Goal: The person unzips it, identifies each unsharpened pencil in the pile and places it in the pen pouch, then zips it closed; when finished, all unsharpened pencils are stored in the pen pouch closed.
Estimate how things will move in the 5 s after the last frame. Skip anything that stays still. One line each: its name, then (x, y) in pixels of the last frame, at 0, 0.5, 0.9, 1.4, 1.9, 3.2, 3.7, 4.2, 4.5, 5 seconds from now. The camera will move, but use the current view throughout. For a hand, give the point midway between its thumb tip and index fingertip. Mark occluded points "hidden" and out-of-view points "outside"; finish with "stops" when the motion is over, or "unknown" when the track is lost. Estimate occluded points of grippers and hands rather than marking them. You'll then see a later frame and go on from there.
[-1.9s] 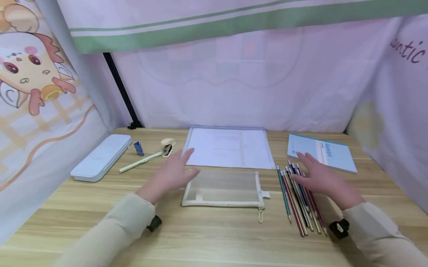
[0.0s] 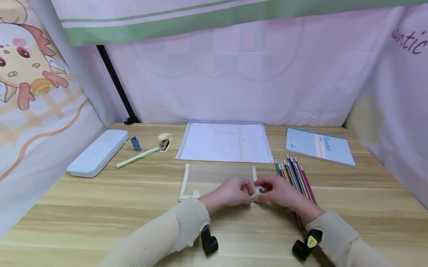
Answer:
yellow unsharpened pencil: hidden hidden hidden hidden hidden (307, 194) (307, 194) (301, 191) (268, 189) (234, 184)
left hand: (247, 198) (210, 196) (170, 197) (196, 186) (217, 193) (210, 183) (208, 182) (210, 182) (213, 184) (219, 185)
right hand: (250, 190) (252, 192) (253, 191) (252, 192) (251, 188) (298, 185) (298, 183) (293, 181) (268, 178) (229, 183)

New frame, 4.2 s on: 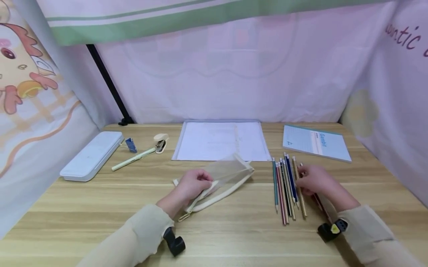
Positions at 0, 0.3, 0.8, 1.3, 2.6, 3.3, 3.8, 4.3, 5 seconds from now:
yellow unsharpened pencil: (300, 188) (267, 188) (233, 184) (230, 187) (229, 186) (229, 186) hidden hidden hidden
yellow unsharpened pencil: hidden hidden (286, 184) (286, 184) (297, 192) (280, 181) (236, 182) (231, 184) (229, 186)
left hand: (208, 183) (211, 185) (218, 185) stops
right hand: (291, 179) (266, 177) (227, 183) (239, 180) (287, 183) (277, 170) (234, 177) (225, 187) (281, 178)

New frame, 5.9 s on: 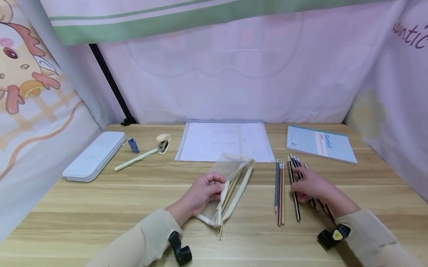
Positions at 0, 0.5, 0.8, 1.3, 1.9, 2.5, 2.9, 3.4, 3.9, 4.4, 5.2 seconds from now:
black striped unsharpened pencil: (294, 191) (257, 181) (242, 178) (231, 185) hidden hidden hidden hidden hidden hidden hidden
yellow unsharpened pencil: (283, 194) (283, 194) (283, 194) (283, 194) (282, 194) (289, 195) (290, 194) (256, 181) (235, 189) (234, 192) (230, 192)
right hand: (287, 179) (254, 177) (237, 177) (233, 185) (278, 178) (281, 181) (284, 179) (255, 175) (232, 186) (234, 187) (286, 174)

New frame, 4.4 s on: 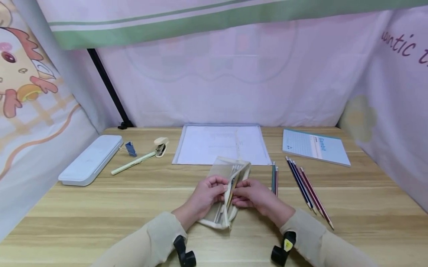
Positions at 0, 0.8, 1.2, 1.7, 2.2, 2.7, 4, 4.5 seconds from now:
right hand: (231, 189) (282, 176) (302, 182) (280, 191) (272, 188) (273, 187) (232, 216) (232, 221)

